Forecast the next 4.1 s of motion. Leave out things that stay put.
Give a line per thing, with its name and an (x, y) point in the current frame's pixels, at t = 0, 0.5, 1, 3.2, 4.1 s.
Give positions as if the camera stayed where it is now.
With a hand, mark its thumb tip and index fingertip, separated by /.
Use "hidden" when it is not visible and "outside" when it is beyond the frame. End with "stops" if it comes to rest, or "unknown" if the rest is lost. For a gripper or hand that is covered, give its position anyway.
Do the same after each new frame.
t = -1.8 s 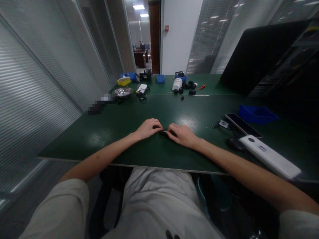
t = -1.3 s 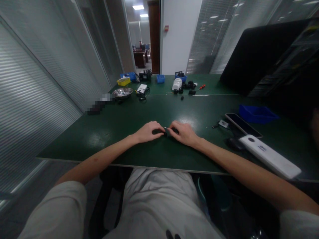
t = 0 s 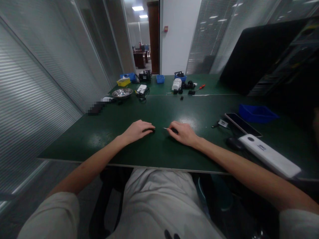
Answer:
small black plastic part: (151, 129) (150, 130) (98, 121) hidden hidden
left hand: (152, 132)/(156, 129) (153, 132)/(156, 130) (103, 122)/(102, 119) (89, 120)/(86, 119) (161, 128)/(162, 127)

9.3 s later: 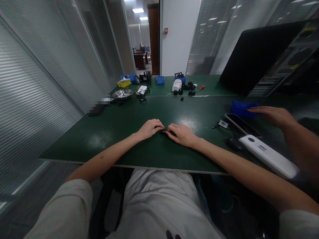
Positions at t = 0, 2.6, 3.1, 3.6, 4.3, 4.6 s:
left hand: (163, 128)/(165, 130) (83, 119)/(82, 119) (82, 120)/(80, 119) (88, 118)/(84, 119) (86, 119)/(87, 121) unknown

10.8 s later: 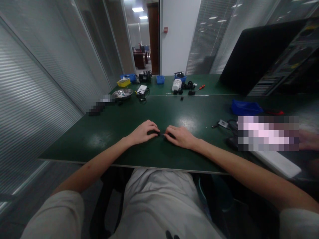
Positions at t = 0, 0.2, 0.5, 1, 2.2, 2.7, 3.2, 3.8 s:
small black plastic part: (156, 133) (155, 133) (150, 126) hidden hidden hidden hidden hidden
left hand: (158, 136)/(160, 133) (157, 135)/(160, 133) (150, 127)/(154, 124) (105, 114)/(106, 113) (100, 114)/(100, 112) (99, 114)/(100, 113) unknown

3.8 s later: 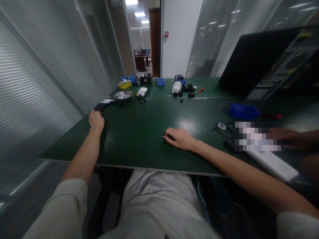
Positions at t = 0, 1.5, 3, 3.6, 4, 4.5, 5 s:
left hand: (101, 115)/(102, 115) (101, 117)/(101, 116) (160, 138)/(163, 134) (161, 137)/(163, 135) (160, 136)/(163, 135) (160, 135)/(163, 134) (161, 138)/(163, 135)

